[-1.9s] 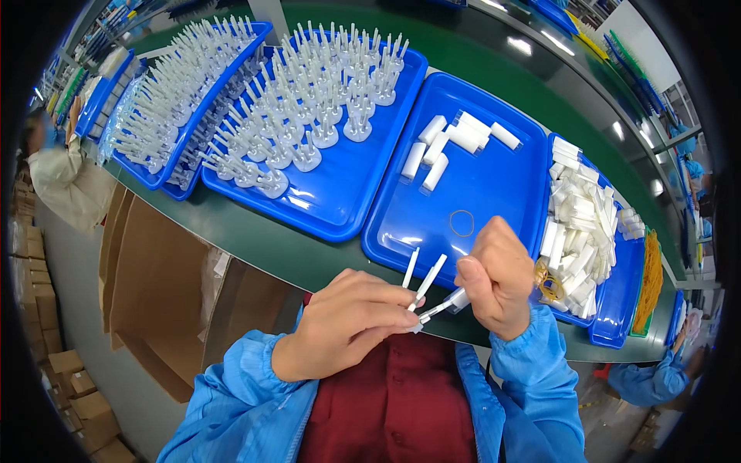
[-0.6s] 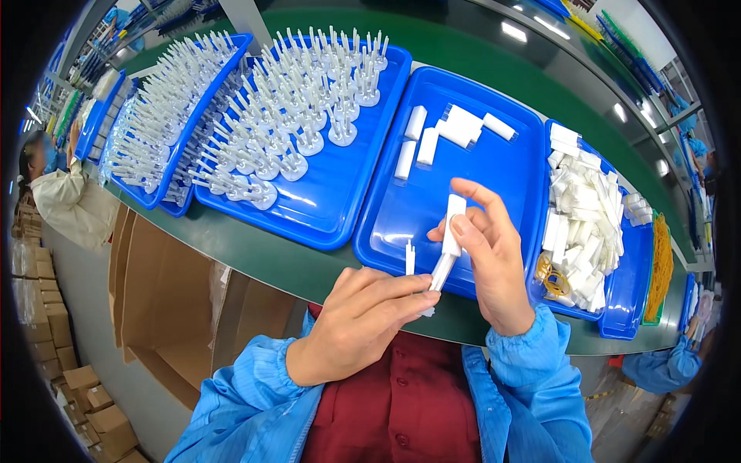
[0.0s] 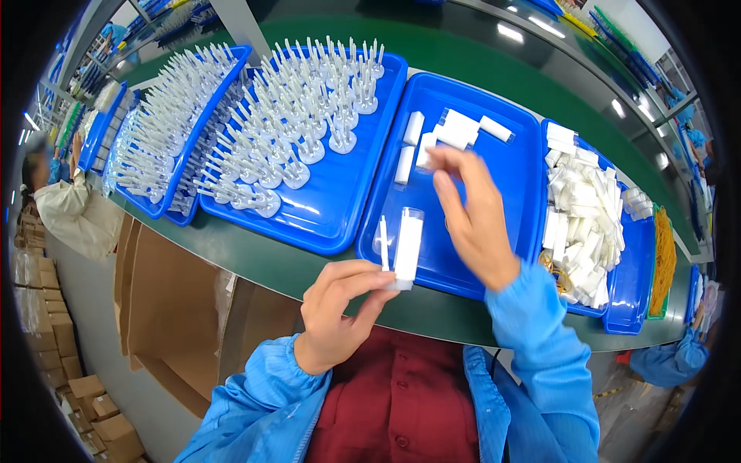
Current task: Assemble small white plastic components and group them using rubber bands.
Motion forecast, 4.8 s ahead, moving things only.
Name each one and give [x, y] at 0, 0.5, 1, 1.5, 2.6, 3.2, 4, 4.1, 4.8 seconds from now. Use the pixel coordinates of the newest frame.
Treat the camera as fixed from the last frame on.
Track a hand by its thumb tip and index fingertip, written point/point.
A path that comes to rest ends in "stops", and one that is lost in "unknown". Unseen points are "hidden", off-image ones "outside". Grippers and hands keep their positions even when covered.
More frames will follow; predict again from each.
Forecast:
white pronged plastic base: [397, 282] [402, 291] [415, 293] [371, 272] [414, 318] [405, 348] [391, 277] [399, 276] [427, 259]
white plastic sleeve: [404, 263] [394, 254] [405, 259] [344, 236] hidden hidden hidden hidden hidden
white plastic sleeve: [409, 245] [415, 261] hidden hidden hidden hidden hidden hidden hidden
white plastic sleeve: [426, 150] [456, 182] [437, 251] [376, 233] hidden hidden hidden hidden hidden
white plastic sleeve: [404, 164] [404, 164] [404, 164] [407, 160] [431, 310] hidden hidden hidden hidden
yellow rubber band: [458, 224] [458, 224] [458, 224] [458, 224] [458, 224] [458, 224] [448, 279] [464, 286] [461, 264]
left hand: [390, 289]/[386, 274] [389, 301]/[406, 293] [403, 309]/[418, 298] [365, 280]/[362, 271] [400, 325]/[412, 308] [426, 342]/[440, 312] [444, 280]/[425, 271] [449, 295]/[429, 287] [459, 267]/[437, 257]
right hand: [442, 178]/[434, 158] [463, 182]/[458, 146] [441, 245]/[448, 206] [411, 168]/[424, 157] [416, 282]/[441, 288] [396, 363]/[399, 286] [472, 282]/[470, 275] [495, 268]/[501, 241] [525, 280]/[512, 268]

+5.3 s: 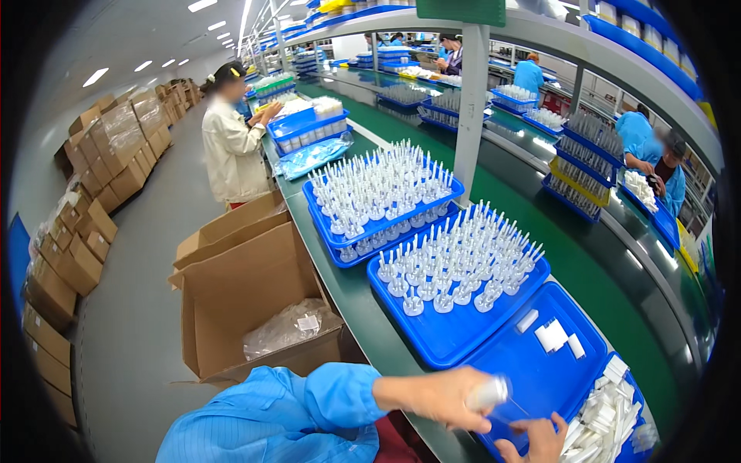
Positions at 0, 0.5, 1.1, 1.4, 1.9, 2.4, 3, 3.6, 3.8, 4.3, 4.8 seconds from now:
white pronged plastic base: [484, 396] [490, 436] [469, 445] [491, 421] [576, 447] hidden hidden [640, 437] stops
white pronged plastic base: hidden hidden hidden hidden hidden hidden [486, 274] [472, 366] [467, 405] [462, 446] [456, 424]
white plastic sleeve: [575, 345] [575, 345] [575, 345] [575, 345] [575, 345] [575, 345] [575, 345] [566, 354] [542, 396] [513, 448] [488, 416]
yellow rubber band: [515, 407] hidden hidden hidden [573, 451] hidden hidden hidden hidden hidden hidden
left hand: [488, 429]/[479, 418] [490, 452]/[535, 392] [497, 428]/[504, 446] [478, 425]/[514, 367] [472, 458]/[530, 389] [476, 406]/[505, 375] [476, 292]/[486, 288] [464, 371]/[476, 361] [462, 408]/[471, 395] [454, 453]/[466, 441] [451, 428]/[461, 419]
right hand: [498, 443]/[517, 429] [531, 421]/[549, 381] outside/[518, 422] [462, 433]/[507, 394] outside/[604, 445] unknown

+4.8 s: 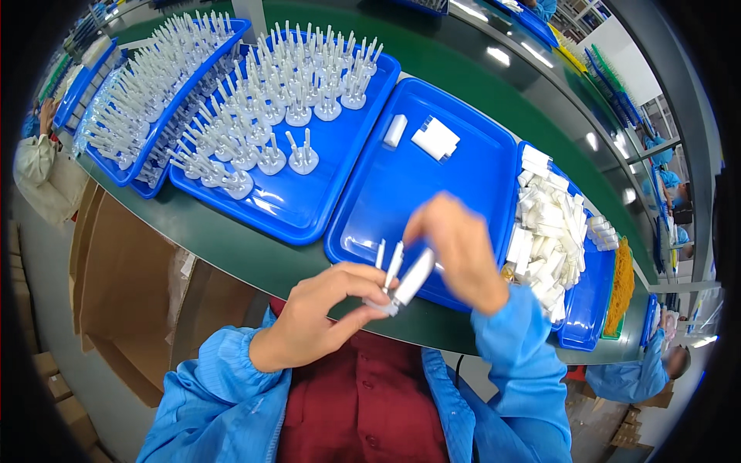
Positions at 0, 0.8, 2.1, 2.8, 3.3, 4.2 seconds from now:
white pronged plastic base: [381, 304] [392, 324] [381, 294] [386, 290] [380, 270] [377, 287]
white plastic sleeve: [415, 277] [421, 296] [374, 253] [379, 249] [366, 229] hidden
white plastic sleeve: [443, 133] [450, 263] [402, 266] hidden hidden hidden
white plastic sleeve: [438, 140] [438, 140] [431, 209] [414, 260] [405, 235] hidden
white plastic sleeve: [427, 145] [427, 145] [427, 145] [427, 145] [445, 129] [398, 251]
left hand: [379, 311]/[382, 297] [380, 326]/[402, 315] [366, 302]/[388, 295] [376, 308]/[393, 296] [373, 281]/[380, 268] [365, 296]/[378, 285]
right hand: [424, 219]/[418, 236] [459, 214]/[449, 246] [431, 214]/[435, 175] [400, 283]/[414, 221] [456, 128]/[463, 108] [382, 267]/[403, 213]

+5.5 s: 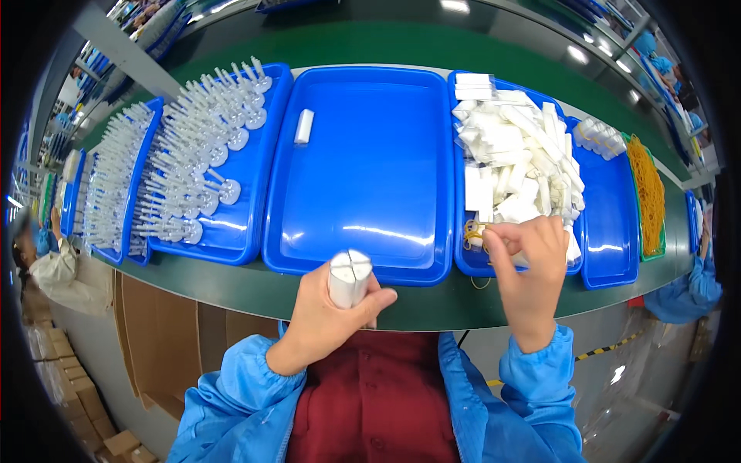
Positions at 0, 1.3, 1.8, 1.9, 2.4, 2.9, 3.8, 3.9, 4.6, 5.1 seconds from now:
white pronged plastic base: [348, 286] [338, 273] [346, 245] [361, 248] [290, 197] [369, 293] [315, 225] [317, 224] [295, 228] [378, 243]
yellow rubber band: [475, 235] [488, 218] [399, 234] [420, 212] [339, 201] [390, 211] [330, 236] [330, 236] [299, 231] [389, 238]
tangled yellow rubber bands: hidden [434, 246] [395, 268] [399, 287] [396, 174] [384, 216] hidden hidden [421, 242] [420, 247]
left hand: [390, 299]/[374, 289] [382, 276]/[364, 269] [394, 253]/[373, 247] [404, 272]/[387, 259] [337, 210]/[324, 204] [394, 259]/[387, 220] [359, 240]/[354, 171] [361, 236]/[353, 177] [323, 243]/[338, 182] [372, 290]/[354, 209]
right hand: [491, 236]/[499, 234] [507, 215]/[510, 208] [435, 234]/[439, 191] [401, 234]/[429, 174] [397, 242]/[405, 201] [370, 182]/[387, 127] [360, 250]/[348, 205] [370, 246]/[353, 208] [436, 217]/[432, 203] [411, 237]/[413, 195]

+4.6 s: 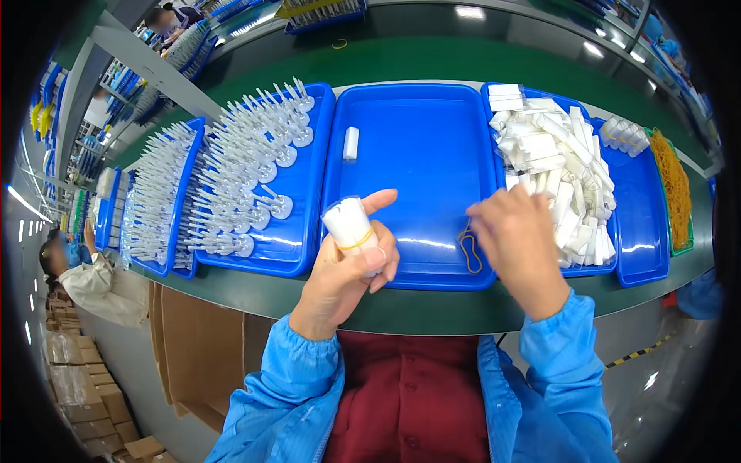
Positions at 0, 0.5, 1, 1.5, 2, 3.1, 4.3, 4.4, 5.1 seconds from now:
white pronged plastic base: [355, 237] [434, 248] [447, 263] [657, 176] [635, 146] [643, 148] stops
white pronged plastic base: [279, 206] [279, 206] [279, 206] [279, 206] [279, 206] [266, 184] [390, 318] [373, 314] [344, 294]
white plastic sleeve: [351, 144] [351, 144] [351, 144] [351, 144] [351, 144] [351, 144] [351, 144] [351, 144] [377, 157]
white plastic sleeve: hidden hidden hidden hidden hidden hidden [420, 264] [397, 277] [358, 257]
yellow rubber band: [358, 241] [443, 244] [451, 261] hidden hidden hidden hidden hidden hidden
left hand: [384, 250]/[391, 194] [427, 294]/[406, 219] [428, 285]/[424, 246] [376, 258]/[373, 241] [385, 259]/[381, 245] [277, 200]/[280, 190] [387, 323]/[393, 318] [375, 321]/[378, 314] [349, 298]/[340, 279]
right hand: [481, 223]/[478, 210] [464, 242]/[463, 202] [475, 272]/[482, 222] [665, 173]/[671, 161] [644, 157]/[643, 133] [552, 170]/[547, 160] [396, 275]/[391, 239] [383, 278]/[378, 240] [389, 162]/[377, 147]

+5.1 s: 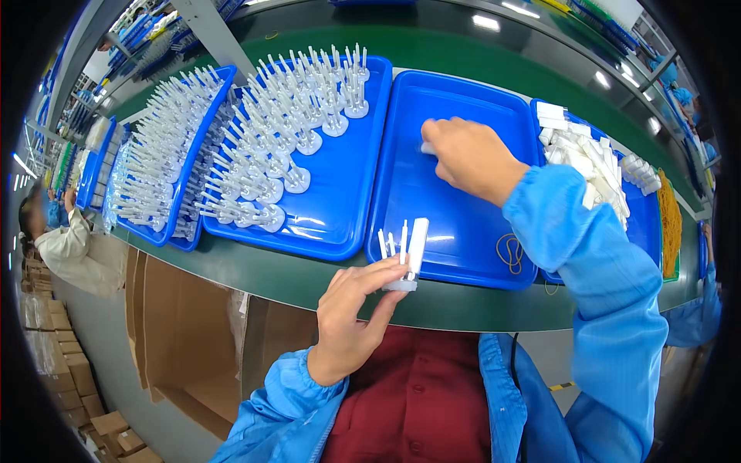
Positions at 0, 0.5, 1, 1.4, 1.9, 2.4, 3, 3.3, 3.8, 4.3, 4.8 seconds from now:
white pronged plastic base: [399, 284] [450, 307] [468, 303] [476, 282] [489, 284] [486, 303] [486, 297] [490, 304] [482, 289] [492, 303] [491, 318]
white plastic sleeve: [430, 146] [478, 219] [472, 272] [468, 248] [488, 259] hidden hidden hidden hidden hidden hidden
white plastic sleeve: [417, 245] [463, 277] [465, 267] [466, 260] [467, 252] [462, 266] [455, 264] [454, 258] [451, 249] hidden hidden
white plastic sleeve: hidden hidden hidden hidden [540, 235] [505, 240] [490, 258] [493, 273] [479, 263] hidden hidden
white plastic sleeve: hidden hidden hidden hidden hidden [555, 208] [555, 208] [555, 208] [552, 195] [512, 232] [473, 295]
left hand: [397, 289]/[399, 267] [428, 313]/[449, 297] [439, 310]/[439, 293] [445, 294]/[448, 281] [455, 297]/[482, 289] [455, 317]/[483, 306] [452, 317]/[481, 305] [453, 307]/[463, 294] [450, 298]/[472, 290] [448, 313]/[482, 302] [469, 332]/[443, 244]
right hand: [441, 153]/[430, 136] [487, 203]/[474, 179] [467, 277]/[474, 236] [565, 211]/[578, 187] [532, 229]/[537, 202] [503, 206]/[493, 197] [478, 233]/[481, 217] [478, 259]/[479, 231] [545, 206]/[553, 161] [516, 230]/[507, 198] [469, 311]/[471, 257]

